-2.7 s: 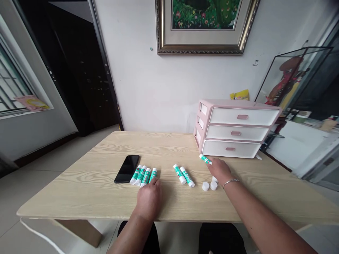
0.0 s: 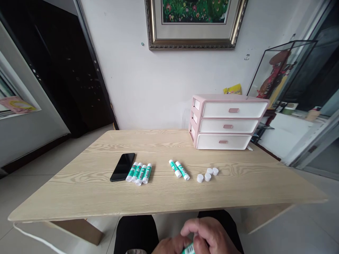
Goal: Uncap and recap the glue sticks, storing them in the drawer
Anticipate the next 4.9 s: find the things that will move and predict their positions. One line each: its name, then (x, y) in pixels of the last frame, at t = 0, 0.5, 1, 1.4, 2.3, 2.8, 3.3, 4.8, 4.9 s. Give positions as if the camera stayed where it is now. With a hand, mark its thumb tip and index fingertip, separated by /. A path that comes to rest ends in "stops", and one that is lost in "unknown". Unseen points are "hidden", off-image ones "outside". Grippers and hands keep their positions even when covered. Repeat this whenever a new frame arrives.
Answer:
green and white glue stick: (189, 249) (182, 219) (183, 222) (184, 229) (219, 163) (179, 174) (157, 170) (152, 173) (152, 173)
white glue stick cap: hidden (171, 224) hidden hidden (154, 218) (153, 211) (143, 213) (198, 164) (200, 165)
left hand: outside/(200, 250) (186, 230)/(184, 214) (171, 214)/(174, 233) (173, 233)/(177, 237) (166, 213)/(159, 222) (165, 206)/(158, 213) (155, 205)/(151, 214) (157, 193)/(158, 198) (156, 190)/(157, 198)
right hand: (194, 226)/(182, 228) (195, 198)/(185, 197) (194, 207)/(184, 209) (193, 211)/(183, 215) (227, 162)/(221, 163) (185, 172)/(181, 172) (155, 172)/(158, 166) (201, 165)/(199, 163) (202, 166)/(200, 165)

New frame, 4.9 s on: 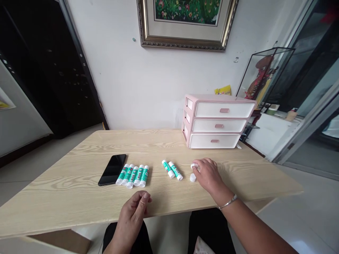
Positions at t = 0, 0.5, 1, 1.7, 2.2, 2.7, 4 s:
green and white glue stick: (168, 169) (168, 169) (165, 168) (162, 207) (168, 234) hidden (154, 175)
white glue stick cap: hidden hidden hidden (168, 201) (188, 198) (209, 195) (182, 213)
left hand: (149, 195)/(150, 203) (148, 196)/(150, 205) (148, 198)/(149, 206) (165, 217)/(166, 202) (180, 247)/(179, 236) unknown
right hand: (195, 166)/(193, 165) (181, 167)/(179, 168) (168, 175)/(169, 173) (167, 199)/(165, 204) (171, 218)/(164, 222) (203, 191)/(197, 195) (179, 204)/(180, 212)

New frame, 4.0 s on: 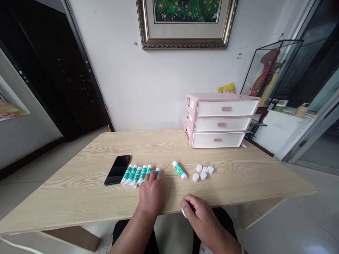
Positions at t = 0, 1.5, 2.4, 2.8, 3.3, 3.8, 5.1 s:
green and white glue stick: (180, 170) (180, 170) (180, 170) (180, 170) (176, 170) (170, 206) (165, 232)
white glue stick cap: (184, 212) (197, 199) (200, 167) (195, 166) (195, 168) stops
white glue stick cap: hidden hidden hidden hidden hidden (162, 195) (157, 222)
left hand: (157, 180)/(160, 172) (175, 211)/(169, 211) (177, 205)/(176, 209) (177, 205)/(176, 209) (175, 202)/(176, 206) (172, 206)/(176, 201) (171, 228)/(175, 221)
right hand: (182, 203)/(183, 212) (193, 189)/(196, 198) (197, 166)/(196, 163) (193, 166)/(191, 167) (179, 172)/(175, 169) (175, 200)/(166, 197) (170, 223)/(162, 224)

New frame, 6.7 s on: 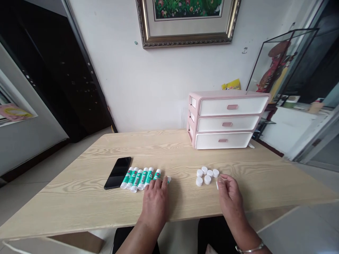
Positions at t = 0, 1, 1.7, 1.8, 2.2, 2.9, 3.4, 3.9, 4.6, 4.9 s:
green and white glue stick: (149, 177) (149, 177) (148, 175) (149, 176) (163, 178) stops
green and white glue stick: (157, 176) (157, 176) (152, 175) (154, 175) (168, 172) (167, 171) (170, 169) stops
green and white glue stick: (167, 181) (161, 184) (157, 185) (160, 180) (172, 179) (174, 181) (177, 179) (178, 179) (171, 181) (171, 181)
green and white glue stick: (127, 178) (128, 174) (131, 173) (134, 173) (141, 174) (145, 170) (148, 171) (152, 167) stops
green and white glue stick: (132, 179) (133, 172) (136, 174) (138, 175) (145, 175) (148, 180) (150, 179) (150, 179) (150, 179) hidden
green and white glue stick: (137, 181) (138, 174) (140, 176) (142, 176) (149, 179) (145, 186) (143, 185) stops
green and white glue stick: (143, 179) (145, 175) (145, 177) (146, 180) (155, 183) (152, 191) stops
left hand: (161, 188)/(166, 178) (151, 177)/(144, 169) (144, 181)/(144, 172) (147, 182)/(148, 174) (152, 191)/(157, 181) (144, 193)/(153, 183) (145, 181)/(149, 169) (141, 179)/(144, 173) (132, 169)/(136, 197) (131, 155)/(135, 185)
right hand: (218, 178)/(219, 177) (190, 193)/(185, 184) (158, 194)/(148, 180) (161, 192)/(152, 179) (170, 187)/(164, 174) (179, 183)/(167, 177) (182, 179)/(175, 167) (185, 180)/(179, 172) (189, 162)/(187, 184) (186, 148)/(184, 175)

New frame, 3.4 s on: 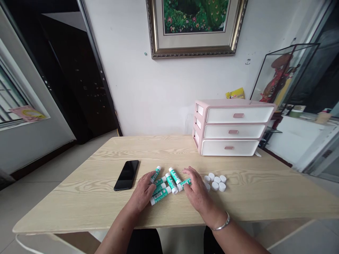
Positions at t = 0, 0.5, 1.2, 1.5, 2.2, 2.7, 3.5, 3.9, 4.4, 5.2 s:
left hand: (154, 184)/(156, 172) (152, 182)/(153, 176) (144, 172)/(149, 198) (145, 158)/(148, 186) (143, 152)/(146, 176) stops
right hand: (189, 184)/(183, 172) (193, 185)/(187, 177) (199, 167)/(197, 188) (196, 153)/(194, 179) (194, 149)/(192, 171) stops

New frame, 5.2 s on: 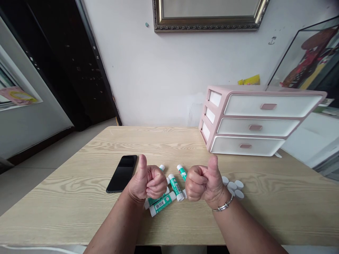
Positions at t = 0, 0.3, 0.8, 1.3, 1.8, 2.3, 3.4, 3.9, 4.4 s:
green and white glue stick: (185, 193) (185, 193) (185, 193) (193, 191) (199, 218) (195, 221) (190, 208) (191, 212) (190, 212)
white glue stick cap: hidden hidden hidden hidden (223, 198) (223, 198) (209, 198) (205, 204) (199, 205)
left hand: (142, 154)/(147, 184) (143, 154)/(147, 184) (164, 170)/(157, 185) (175, 245)/outside outside/(190, 246) (187, 226)/(195, 208) (197, 212)/(194, 202) (198, 217)/(197, 210) (198, 217)/(198, 209)
right hand: (212, 154)/(206, 180) (211, 154)/(205, 180) (194, 165)/(200, 174) (203, 194)/(193, 186) (207, 224)/(198, 216) (208, 228)/(204, 211) (213, 197)/(206, 189) (210, 205)/(202, 193) (203, 214)/(196, 192)

